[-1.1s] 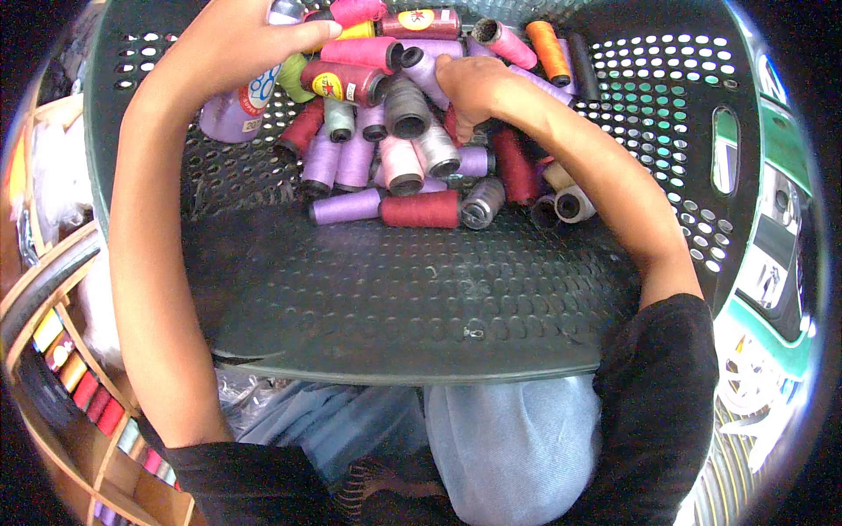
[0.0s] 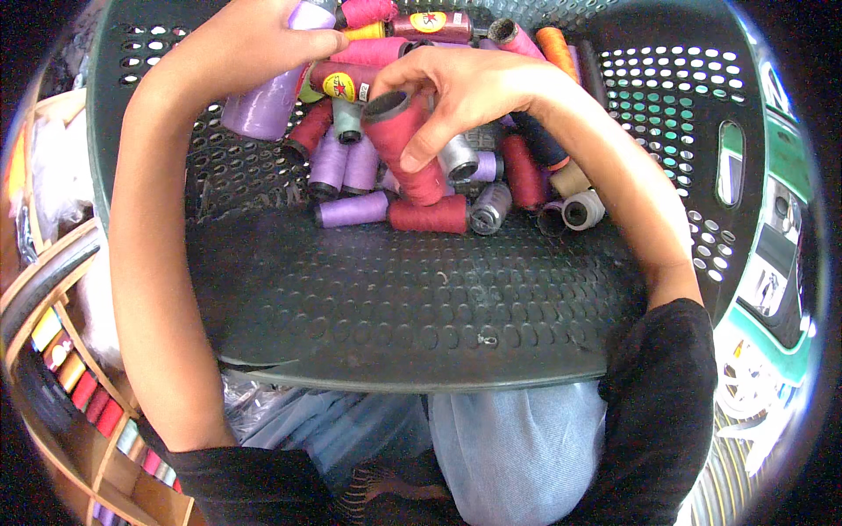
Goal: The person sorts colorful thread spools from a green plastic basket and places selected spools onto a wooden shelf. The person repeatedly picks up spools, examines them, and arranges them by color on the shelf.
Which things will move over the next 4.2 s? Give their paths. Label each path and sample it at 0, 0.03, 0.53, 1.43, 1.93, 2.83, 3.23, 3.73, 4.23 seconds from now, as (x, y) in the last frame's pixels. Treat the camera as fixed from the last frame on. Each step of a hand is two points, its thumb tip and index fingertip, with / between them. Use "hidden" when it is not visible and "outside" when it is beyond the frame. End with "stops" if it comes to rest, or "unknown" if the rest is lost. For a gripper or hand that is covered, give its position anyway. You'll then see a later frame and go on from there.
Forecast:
plastic-wrapped purple thread spool bunch: (274, 84) (274, 84) (250, 104) (235, 112) (227, 119) hidden hidden (226, 120) hidden
large red thread spool: (405, 147) (407, 151) (364, 124) (365, 146) (360, 59) (379, 63) (391, 57) (392, 48) (396, 56)
beige thread spool: (568, 180) (568, 180) (568, 180) (568, 180) (568, 180) (593, 158) (600, 151) (599, 150) hidden
navy thread spool: (542, 142) (542, 142) (542, 142) (542, 142) (542, 142) (542, 142) (546, 109) (545, 100) (545, 100)
left hand: (333, 46)/(308, 12) (333, 44)/(310, 10) (332, 55)/(313, 14) (330, 78)/(306, 42) (341, 75)/(317, 40) (336, 100)/(321, 61) (343, 90)/(340, 49) (335, 92)/(335, 52) (339, 94)/(333, 53)
right hand: (410, 167)/(381, 122) (404, 167)/(381, 125) (395, 147)/(389, 124) (378, 163)/(384, 127) (354, 61)/(352, 49) (576, 215)/(538, 177) (564, 201)/(552, 166) (584, 218)/(573, 183) (583, 214)/(568, 190)

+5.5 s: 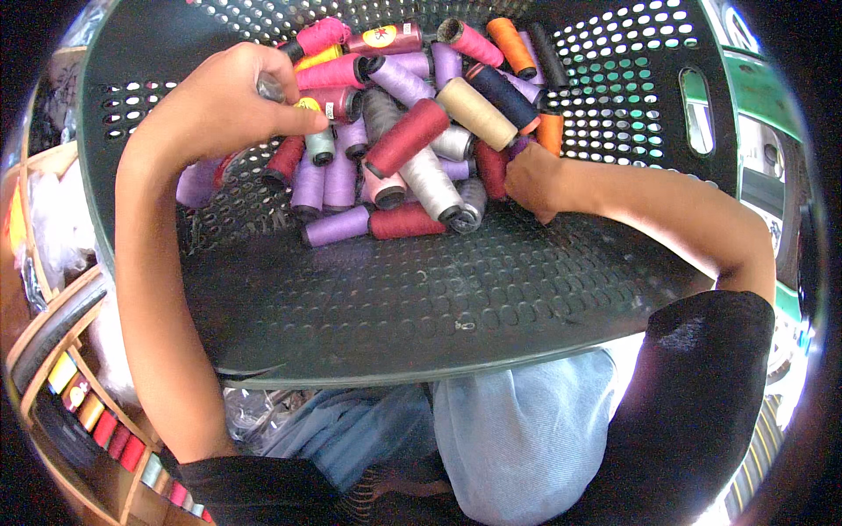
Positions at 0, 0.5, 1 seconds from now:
plastic-wrapped purple thread spool bunch: (203, 179) (213, 184) (266, 192)
lavender thread spool: (518, 149) (469, 199) (414, 171)
left hand: (302, 128)/(287, 102) (292, 154)/(282, 107) (291, 165)/(293, 108)
right hand: (546, 213)/(530, 192) (437, 211)/(457, 178) (448, 192)/(443, 148)

